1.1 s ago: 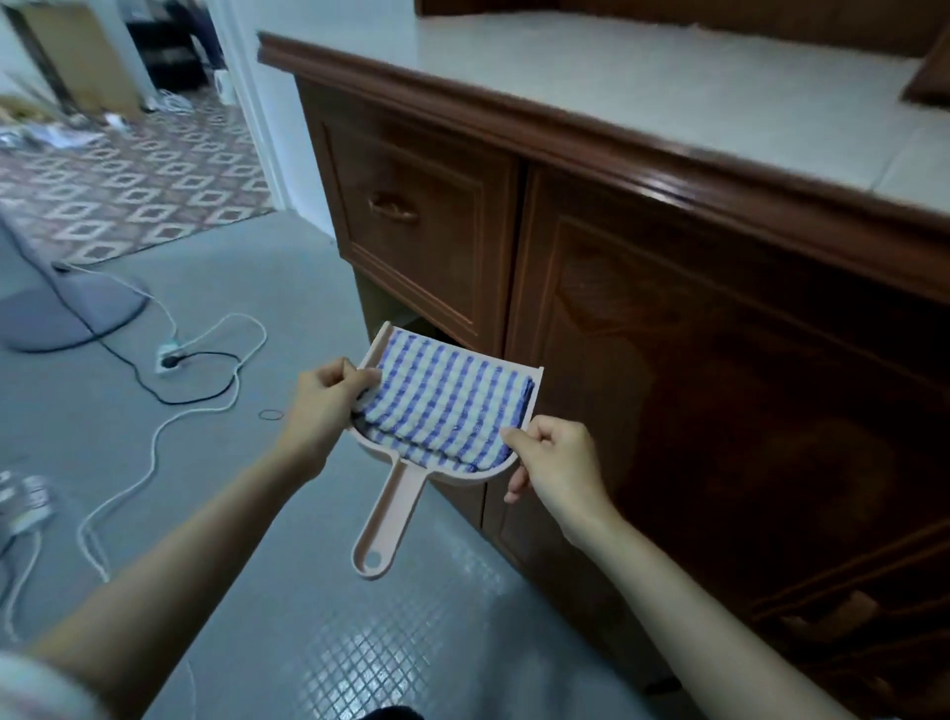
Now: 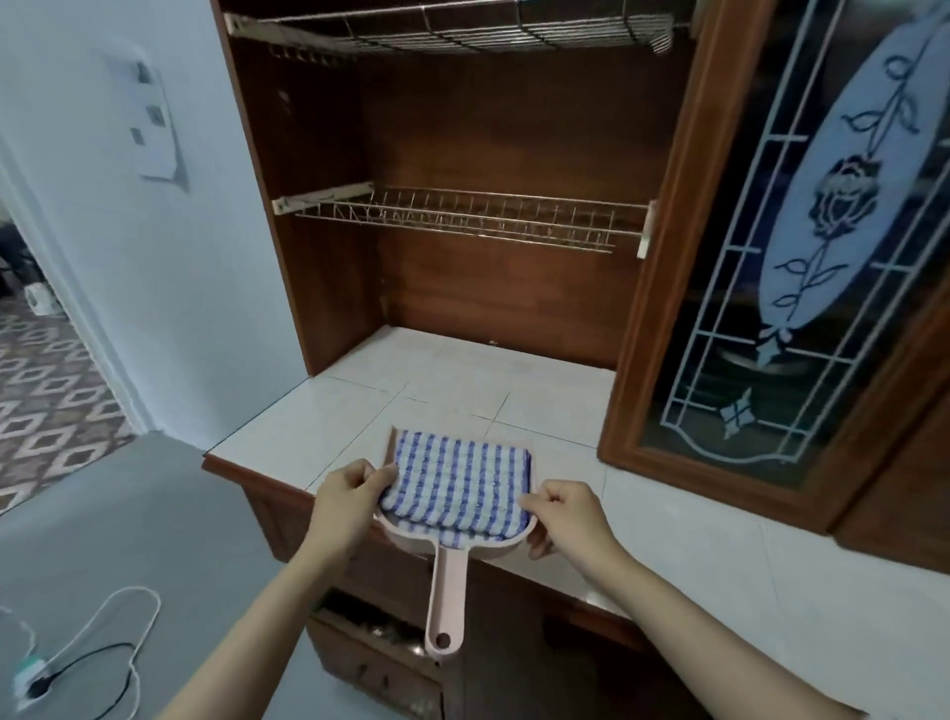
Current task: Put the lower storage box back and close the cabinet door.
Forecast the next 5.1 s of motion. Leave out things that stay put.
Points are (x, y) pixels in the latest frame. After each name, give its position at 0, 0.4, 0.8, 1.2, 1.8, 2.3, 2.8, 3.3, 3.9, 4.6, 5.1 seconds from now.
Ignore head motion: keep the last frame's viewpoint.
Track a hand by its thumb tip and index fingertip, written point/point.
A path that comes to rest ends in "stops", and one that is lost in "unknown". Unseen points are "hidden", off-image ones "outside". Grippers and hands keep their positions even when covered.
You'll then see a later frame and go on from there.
pink plastic dustpan: (454, 512) (490, 507) (477, 471) (469, 493) stops
blue and white checked cloth: (457, 484) (495, 483) (485, 456) (479, 480) (462, 473) (483, 408) (516, 414) (536, 423) (520, 419) (539, 404) (548, 424)
left hand: (390, 462)/(372, 493) (438, 461)/(421, 481) (437, 441)/(425, 458) (436, 464)/(423, 475) (436, 429)/(431, 434) (475, 423)/(482, 426) (510, 443)/(511, 435) (523, 405)/(504, 409) (514, 403)/(500, 400) (515, 401)/(506, 401) (502, 392)/(496, 398)
right hand: (522, 493)/(540, 516) (551, 503)/(567, 521) (546, 480)/(549, 488) (537, 500)/(537, 513) (484, 474)/(486, 492) (525, 382)/(533, 391) (544, 380)/(550, 385) (579, 399)/(585, 404) (553, 401)/(557, 410) (565, 406)/(566, 417) (601, 403)/(597, 418)

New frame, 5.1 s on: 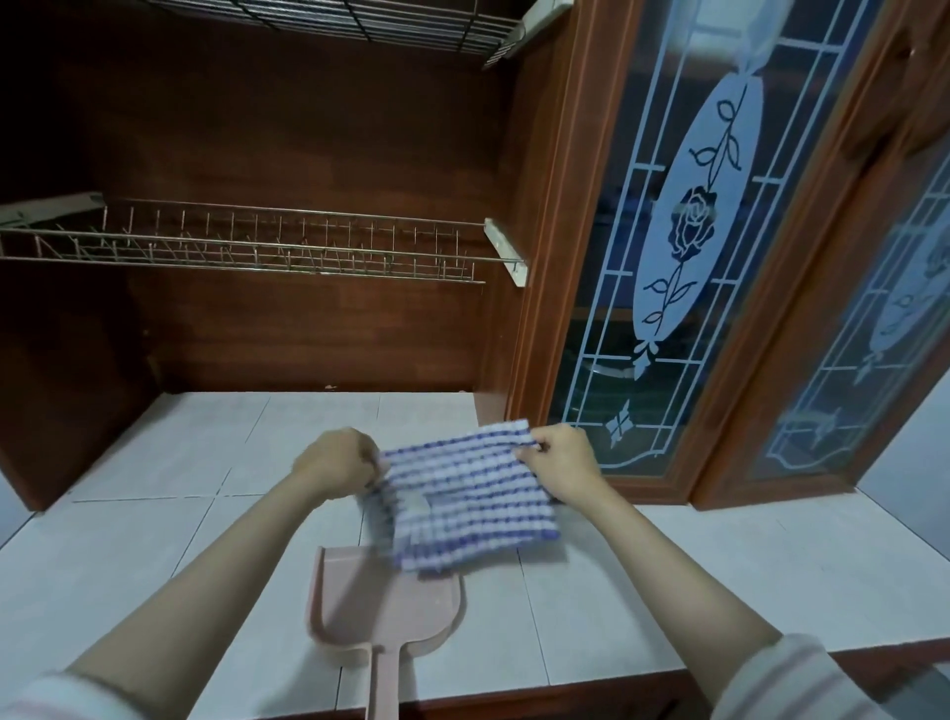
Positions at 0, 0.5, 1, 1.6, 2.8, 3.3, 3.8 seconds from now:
blue and white checked cloth: (466, 497) (473, 503) (468, 496) (438, 497) (388, 573) (390, 587) (375, 589)
left hand: (388, 466)/(382, 477) (437, 520)/(421, 533) (455, 480)/(447, 485) (387, 470)/(400, 473) (335, 559)/(316, 522) (359, 607)/(366, 558) (465, 591)/(452, 527)
right hand: (509, 450)/(513, 471) (507, 434)/(495, 437) (519, 398)/(495, 433) (486, 477)/(477, 471) (431, 566)/(447, 547) (418, 595)/(417, 565) (502, 580)/(503, 524)

